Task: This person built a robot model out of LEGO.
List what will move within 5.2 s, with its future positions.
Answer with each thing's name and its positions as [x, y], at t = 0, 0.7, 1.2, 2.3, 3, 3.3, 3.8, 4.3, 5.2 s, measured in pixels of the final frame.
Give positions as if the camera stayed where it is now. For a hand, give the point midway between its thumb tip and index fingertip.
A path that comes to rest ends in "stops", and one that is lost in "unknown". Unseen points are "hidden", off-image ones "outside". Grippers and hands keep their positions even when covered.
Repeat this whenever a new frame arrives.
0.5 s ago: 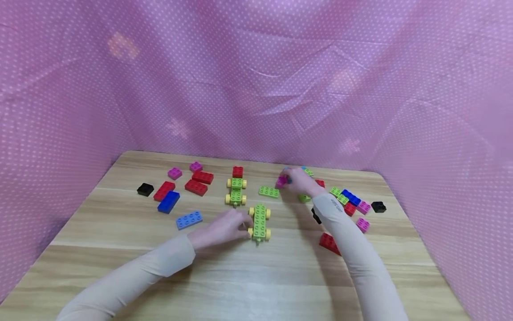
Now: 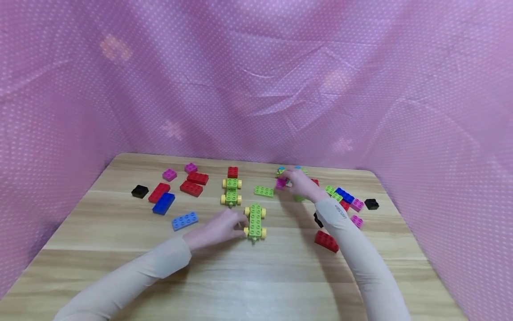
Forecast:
pink square LEGO brick: [281, 184] [280, 193] [272, 204] [259, 210] [257, 211] stops
right hand: [276, 184] [276, 195] [268, 205] [256, 210] [254, 212] stops

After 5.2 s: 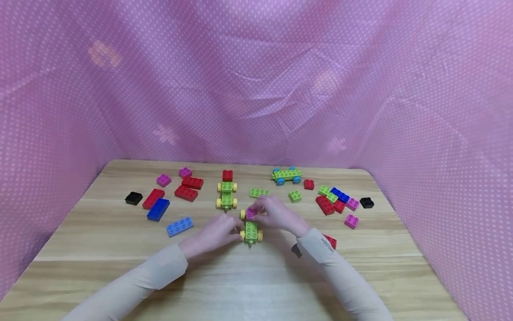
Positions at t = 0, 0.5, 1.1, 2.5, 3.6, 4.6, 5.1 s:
lime green flat LEGO plate: [259, 193] [259, 193] [259, 193] [258, 193] [263, 200] [266, 203] [268, 206]
right hand: [247, 215] [249, 213] [250, 213] [256, 195] [263, 198] [264, 204] [264, 206]

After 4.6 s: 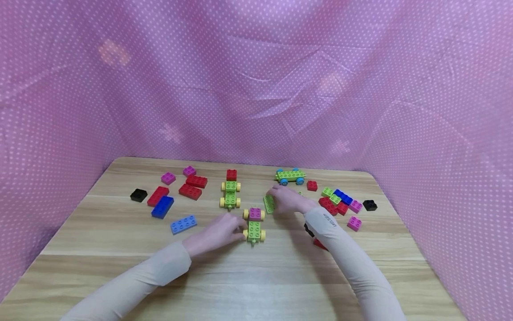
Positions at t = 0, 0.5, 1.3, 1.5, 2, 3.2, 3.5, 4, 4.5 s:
lime green flat LEGO plate: [269, 203] [271, 206] [268, 207] [268, 208] [263, 211] [255, 212] stops
right hand: [267, 204] [267, 206] [266, 207] [265, 208] [260, 211] [253, 212] stops

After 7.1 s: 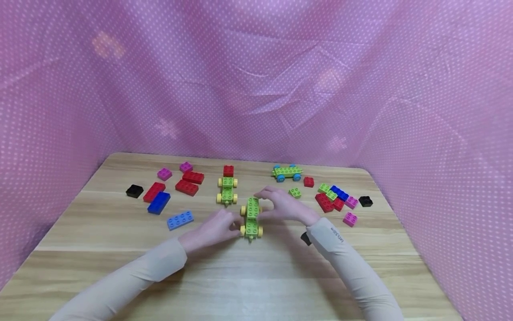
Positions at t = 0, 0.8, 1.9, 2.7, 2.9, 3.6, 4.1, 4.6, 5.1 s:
red square LEGO brick: [309, 182] [309, 182] [307, 182] [305, 181] [301, 182] [283, 193] [269, 195] [259, 196] [254, 197]
right hand: [252, 206] [289, 170] [303, 181] [300, 182] [295, 184] [277, 194] [263, 197] [253, 198] [249, 198]

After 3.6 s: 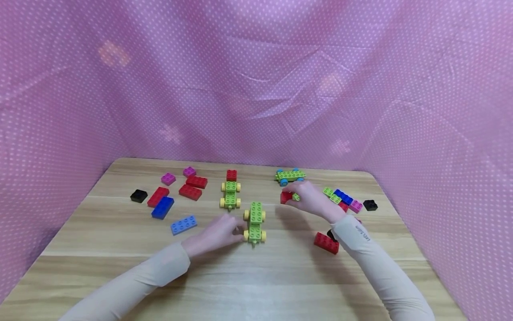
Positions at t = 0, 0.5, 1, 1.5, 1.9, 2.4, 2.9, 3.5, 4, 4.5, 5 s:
red square LEGO brick: [286, 197] [272, 200] [262, 200] [257, 202] stops
right hand: [280, 198] [266, 201] [256, 202] [252, 202] stops

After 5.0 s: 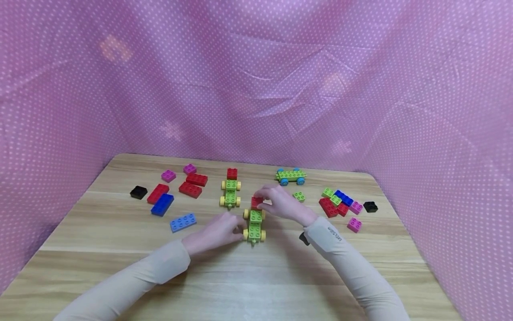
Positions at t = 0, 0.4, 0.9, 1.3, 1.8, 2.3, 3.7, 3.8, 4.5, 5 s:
left hand: [244, 235] [244, 234] [243, 234] [244, 234] [243, 234] [243, 234] [244, 232] [244, 233] [245, 228] [247, 224]
right hand: [251, 203] [251, 202] [253, 202] [254, 201] [254, 202] [254, 202] [255, 200] [255, 200] [268, 201] [287, 211]

